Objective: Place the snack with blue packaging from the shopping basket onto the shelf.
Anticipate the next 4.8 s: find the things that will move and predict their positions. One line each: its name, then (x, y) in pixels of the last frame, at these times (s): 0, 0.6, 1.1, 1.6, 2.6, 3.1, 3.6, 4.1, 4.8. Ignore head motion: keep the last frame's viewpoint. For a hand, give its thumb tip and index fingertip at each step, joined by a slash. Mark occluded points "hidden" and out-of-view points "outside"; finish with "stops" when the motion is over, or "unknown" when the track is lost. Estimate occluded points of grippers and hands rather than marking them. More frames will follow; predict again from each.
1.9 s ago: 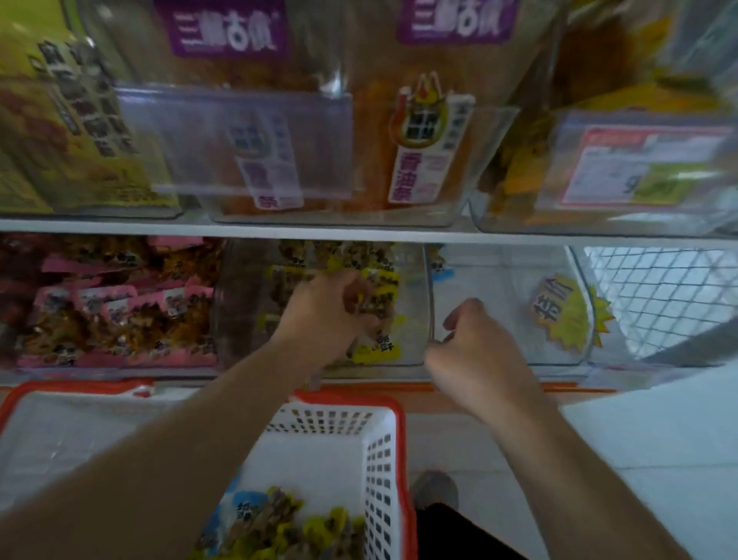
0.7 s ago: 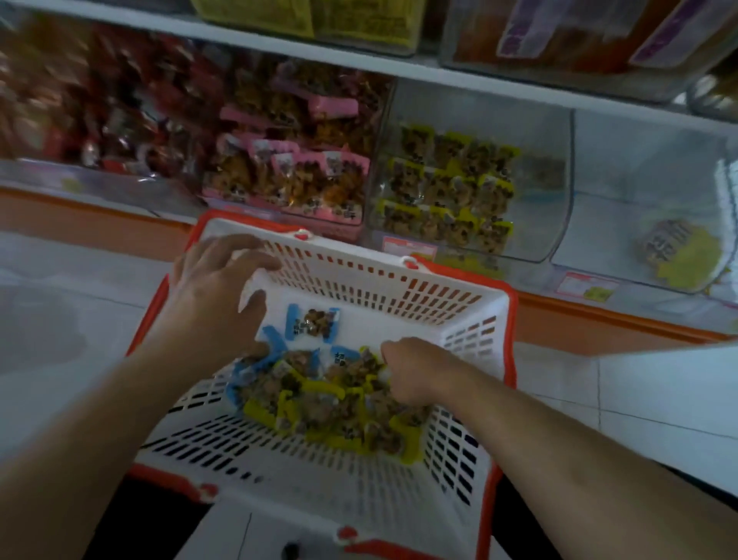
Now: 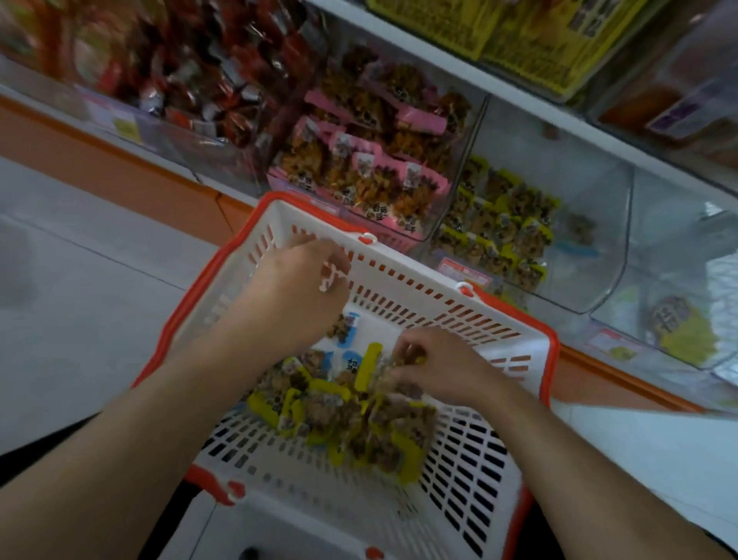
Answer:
yellow snack packet: (390, 367) (444, 282) (440, 267) (455, 258) (491, 160) stops
left hand: (340, 274)/(344, 259) (416, 281)/(417, 282) (426, 226)/(432, 257) (430, 257)/(432, 274) (392, 287)/(396, 202) (389, 285)/(389, 201) (368, 247)/(375, 199) (295, 276)/(283, 212) (392, 293)/(397, 282)
right hand: (391, 372)/(397, 367) (504, 238)/(462, 255) (435, 312)/(440, 277) (469, 270)/(472, 254) (499, 160)/(508, 161) (489, 158)/(506, 161) (495, 221)/(497, 210) (388, 391)/(376, 363) (420, 275)/(412, 267)

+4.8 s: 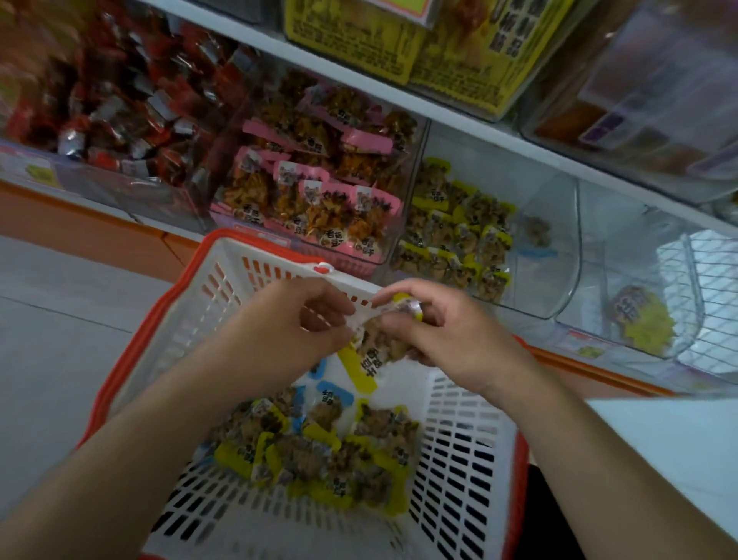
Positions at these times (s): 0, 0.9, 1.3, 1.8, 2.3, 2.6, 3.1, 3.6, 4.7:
yellow snack packet: (378, 342) (478, 194) (461, 187) stops
yellow snack packet: hidden hidden hidden hidden hidden hidden (346, 335) (377, 291) (484, 194)
left hand: (353, 329)/(357, 317) (359, 323)/(354, 235) (351, 336)/(351, 250) (347, 294)/(357, 240) (232, 323)/(226, 239) (234, 333)/(218, 247) (289, 277)/(284, 309) (344, 278)/(356, 255) (343, 340)/(352, 248)
right hand: (379, 308)/(371, 299) (479, 187)/(493, 184) (461, 185)/(482, 180) (478, 206)/(486, 197) (312, 461)/(317, 425) (324, 462)/(320, 444) (361, 341)/(363, 331) (423, 303)/(407, 276) (484, 198)/(503, 188)

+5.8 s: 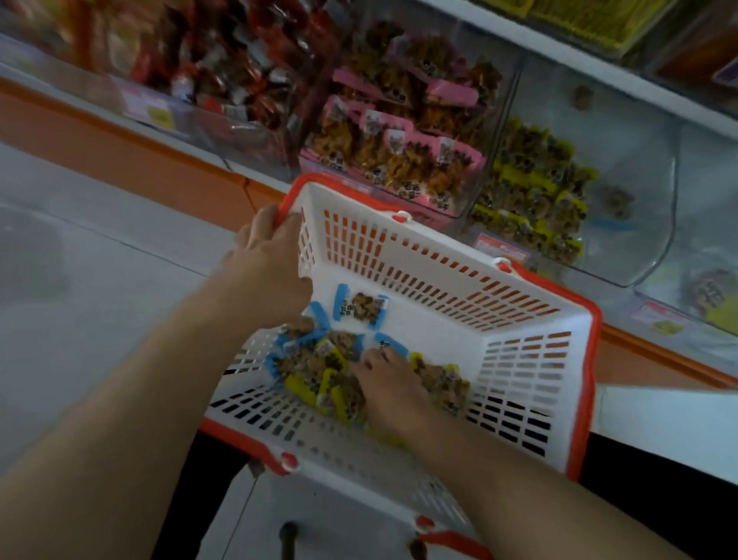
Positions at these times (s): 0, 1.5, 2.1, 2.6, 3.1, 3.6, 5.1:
yellow snack packet: hidden (553, 173) (555, 178) (567, 178) (582, 173) stops
left hand: (306, 282)/(298, 216) (579, 197)/(589, 152) (573, 182)/(597, 149) (570, 200)/(599, 152) (416, 280)/(437, 270) (309, 310)/(291, 254) (411, 266)/(406, 181)
right hand: (377, 400)/(358, 366) (621, 290)/(643, 276) (614, 277)/(638, 262) (619, 281)/(639, 273) (490, 325)/(501, 323) (449, 409)/(449, 380) (514, 174)/(528, 176)

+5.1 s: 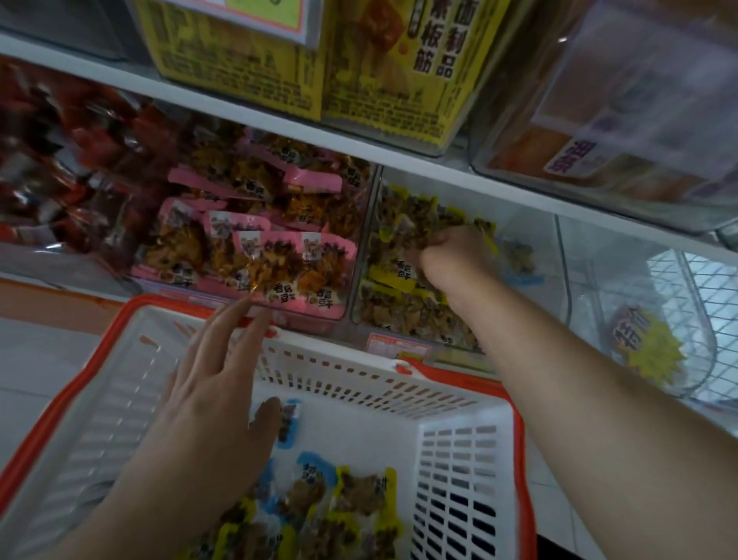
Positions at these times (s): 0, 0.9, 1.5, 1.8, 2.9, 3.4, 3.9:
yellow snack packet: hidden (342, 525) (347, 491) (325, 445) (419, 259) stops
left hand: (287, 396)/(264, 294) (181, 384)/(180, 317) (147, 431)/(118, 360) (265, 399)/(264, 385) (299, 398)/(276, 297) (220, 347)/(228, 288) (152, 424)/(141, 321)
right hand: (408, 252)/(421, 254) (355, 429)/(345, 429) (353, 493)/(361, 483) (329, 432)/(335, 414) (421, 249)/(443, 262) (386, 326)/(393, 348) outside/(324, 502)

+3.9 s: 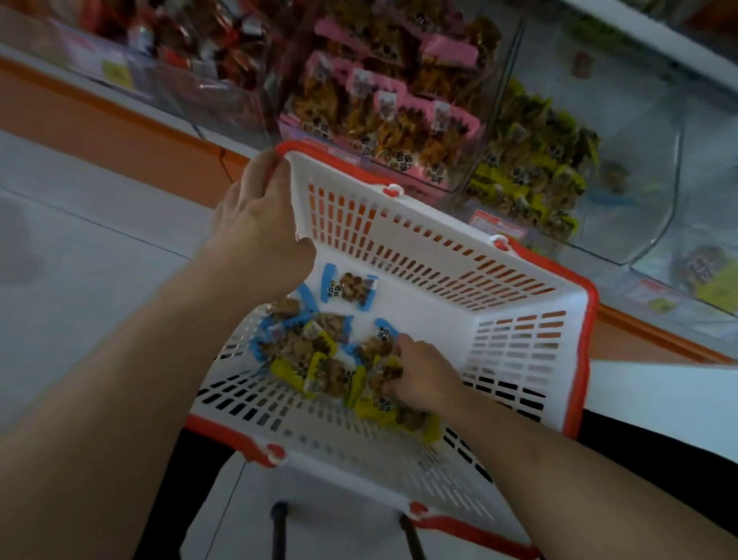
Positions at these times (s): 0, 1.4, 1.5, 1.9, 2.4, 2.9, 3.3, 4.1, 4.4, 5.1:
yellow snack packet: (382, 387) (546, 186) (553, 173) (544, 168) (539, 175) stops
yellow snack packet: hidden hidden hidden hidden hidden hidden (386, 394) (418, 303) (435, 271) (580, 183)
left hand: (305, 243)/(302, 156) (429, 252)/(445, 161) (422, 259)/(440, 165) (413, 267)/(425, 181) (406, 234)/(420, 184) (312, 255)/(254, 167) (311, 253)/(252, 165) (401, 239)/(407, 230) (440, 284)/(450, 233) (601, 185)/(617, 145)
right hand: (383, 388)/(394, 354) (552, 173)/(569, 173) (558, 157)/(570, 165) (559, 161)/(573, 172) (537, 240)/(528, 237) (391, 394)/(391, 347) (406, 394)/(396, 383) (447, 292)/(447, 296) (456, 227)/(464, 223) (656, 237)/(678, 227)

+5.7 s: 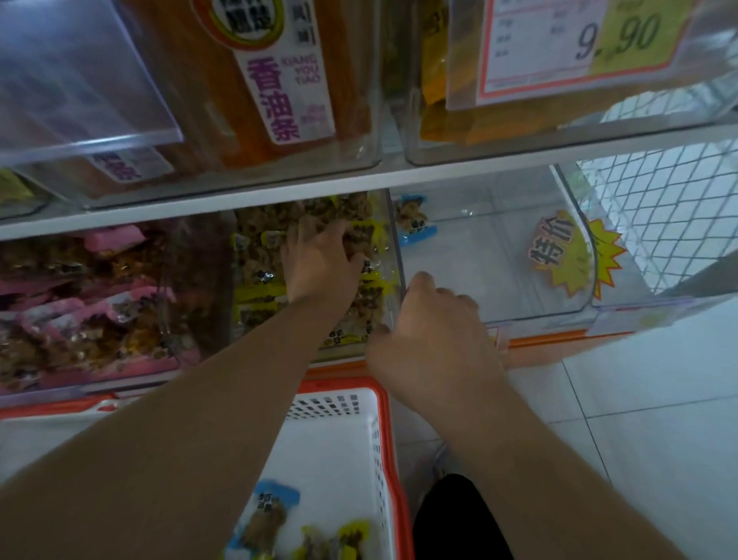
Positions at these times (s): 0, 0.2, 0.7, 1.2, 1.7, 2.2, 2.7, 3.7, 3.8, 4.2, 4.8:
yellow snack packet: outside outside outside (285, 558) (228, 554) (95, 479) (52, 454) (189, 329) (237, 299) (238, 322) (159, 356)
left hand: (361, 253)/(346, 225) (365, 250)/(350, 224) (171, 405)/(189, 381) outside/(27, 491) (67, 530)/(76, 515) (43, 503)/(94, 475) (12, 429)/(58, 427) (121, 451)/(76, 366) (138, 453)/(75, 367) (137, 448)/(101, 369) outside/(2, 415)
right hand: (371, 325)/(401, 304) (373, 322)/(405, 307) (293, 416)/(279, 420) outside/(307, 538) outside/(209, 545) (80, 495)/(72, 454) (15, 534)/(8, 522) (199, 323)/(190, 281) (239, 292)/(241, 256) (232, 307)/(240, 291) (174, 458)/(169, 459)

